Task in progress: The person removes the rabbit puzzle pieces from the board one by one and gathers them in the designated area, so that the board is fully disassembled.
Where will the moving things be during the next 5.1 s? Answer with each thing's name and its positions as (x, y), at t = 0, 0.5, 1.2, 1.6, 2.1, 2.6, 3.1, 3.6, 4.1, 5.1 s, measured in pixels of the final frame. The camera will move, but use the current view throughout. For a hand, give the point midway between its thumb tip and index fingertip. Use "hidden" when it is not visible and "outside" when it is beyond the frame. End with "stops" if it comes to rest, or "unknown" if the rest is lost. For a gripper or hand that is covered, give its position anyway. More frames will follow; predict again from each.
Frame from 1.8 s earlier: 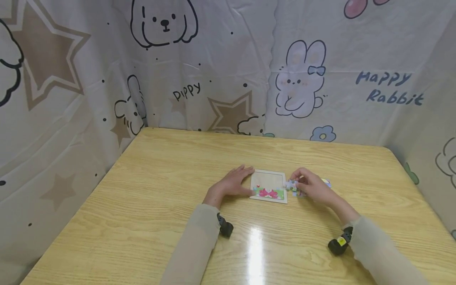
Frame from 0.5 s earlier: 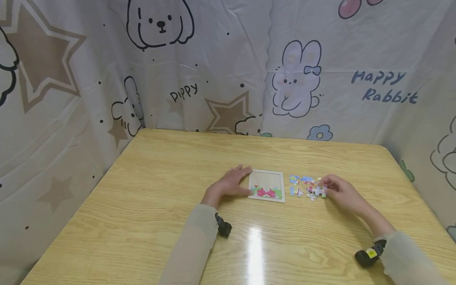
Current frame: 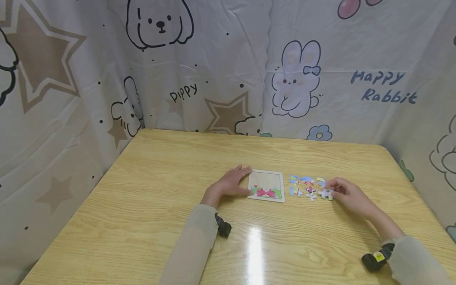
green corner puzzle piece with red spot: (254, 191) (254, 191) (254, 191) (254, 191) (254, 191) (254, 191) (254, 191) (255, 190) (256, 190) (280, 196)
right hand: (325, 189) (323, 189) (320, 188) (309, 185) (283, 184) (261, 187) (256, 188) (255, 187) (257, 185) (281, 192)

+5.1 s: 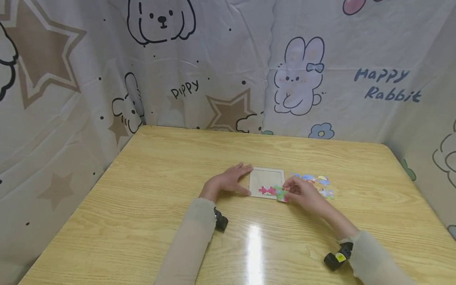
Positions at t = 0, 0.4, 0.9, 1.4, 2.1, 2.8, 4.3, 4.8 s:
green corner puzzle piece with red spot: (281, 195) (292, 201) (296, 203) stops
red and white puzzle piece: (267, 190) (267, 190) (267, 190) (267, 190) (267, 190) (264, 190) (276, 193) (291, 197)
right hand: (282, 190) (291, 195) (296, 198) (295, 199) (278, 191) (265, 188) (277, 189) (292, 193)

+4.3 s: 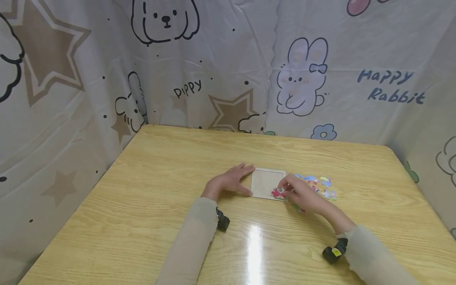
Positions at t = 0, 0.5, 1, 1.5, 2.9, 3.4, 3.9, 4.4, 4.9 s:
red and white puzzle piece: (279, 193) (293, 197) (306, 202) (315, 206) hidden hidden hidden hidden hidden
right hand: (279, 190) (294, 193) (307, 198) (315, 201) (302, 198) (282, 190) (277, 190) (277, 187) (281, 185)

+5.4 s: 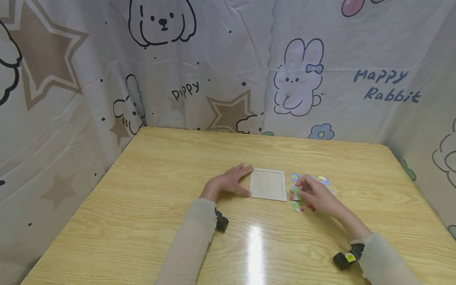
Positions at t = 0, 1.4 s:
green and pink corner puzzle piece: (295, 194) (334, 206)
right hand: (295, 189) (332, 199)

